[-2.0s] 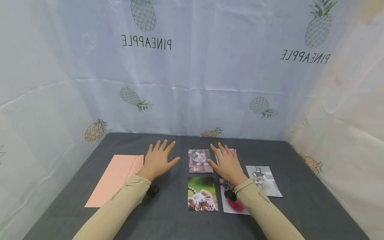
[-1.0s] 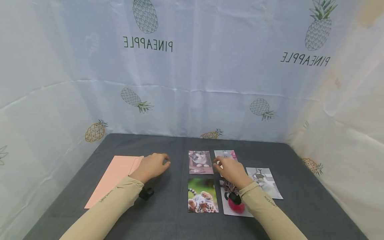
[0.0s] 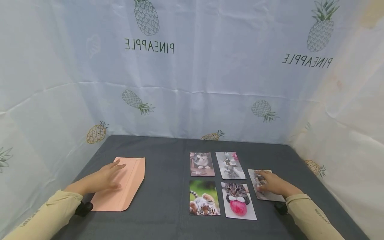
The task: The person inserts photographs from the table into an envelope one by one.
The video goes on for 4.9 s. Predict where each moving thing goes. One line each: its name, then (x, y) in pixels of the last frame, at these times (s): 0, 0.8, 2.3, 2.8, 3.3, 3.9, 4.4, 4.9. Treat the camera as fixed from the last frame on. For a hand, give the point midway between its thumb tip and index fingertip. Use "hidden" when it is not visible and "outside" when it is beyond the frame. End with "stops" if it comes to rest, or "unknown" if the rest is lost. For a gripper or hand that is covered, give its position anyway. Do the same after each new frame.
peach paper envelope: (119, 184) (119, 184) (153, 181) (163, 181) (167, 181) stops
left hand: (121, 178) (122, 187) (155, 183) (166, 183) (170, 183) (171, 184) unknown
right hand: (257, 184) (258, 187) (258, 187) (258, 187) (258, 187) (259, 186) (271, 173) (271, 179)

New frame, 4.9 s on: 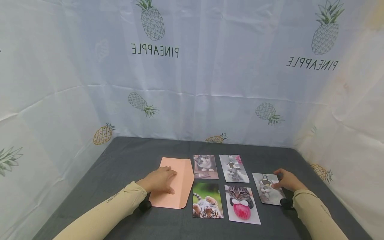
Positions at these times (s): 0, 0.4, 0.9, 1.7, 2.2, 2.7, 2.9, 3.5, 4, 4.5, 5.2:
pale gray kitten photo: (269, 189) (269, 189) (269, 177) (224, 171) (205, 180) (200, 182) (198, 180) (194, 178) (192, 177) stops
right hand: (276, 183) (277, 181) (278, 165) (236, 160) (214, 168) (208, 169) (206, 168) (201, 166) (200, 166) (199, 167) (196, 167)

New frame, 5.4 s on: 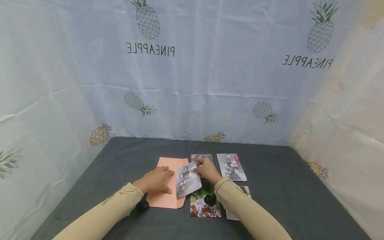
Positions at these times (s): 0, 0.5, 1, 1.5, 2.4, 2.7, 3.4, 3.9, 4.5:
pale gray kitten photo: (188, 180) (188, 180) (186, 181) (183, 181) (180, 183) (179, 184) stops
right hand: (193, 166) (197, 176) (196, 180) (190, 180) (184, 185) (181, 185) (179, 186) stops

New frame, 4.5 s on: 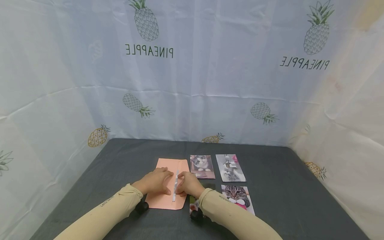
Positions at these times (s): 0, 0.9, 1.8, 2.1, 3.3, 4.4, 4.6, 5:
right hand: (176, 188) (176, 187) (197, 174) (213, 177) (248, 193) (247, 195) (246, 192) (244, 182)

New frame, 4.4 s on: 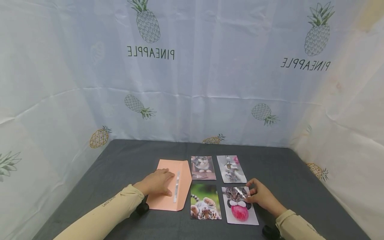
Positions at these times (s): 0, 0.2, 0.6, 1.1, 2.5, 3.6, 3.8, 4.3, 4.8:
photo of tabby cat with pink ball: (239, 205) (239, 203) (239, 197) (224, 182) (193, 181) (189, 183) stops
right hand: (248, 196) (247, 193) (246, 184) (233, 171) (199, 168) (193, 170) (194, 170) (197, 179) (195, 182)

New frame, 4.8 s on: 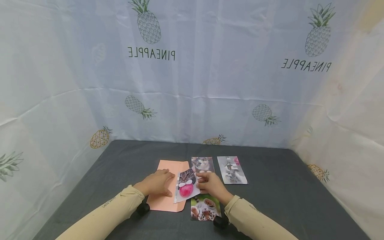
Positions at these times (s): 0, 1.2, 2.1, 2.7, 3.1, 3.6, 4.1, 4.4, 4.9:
photo of tabby cat with pink ball: (187, 185) (182, 187) (180, 188) stops
right hand: (195, 183) (186, 187) (182, 188) (180, 188) stops

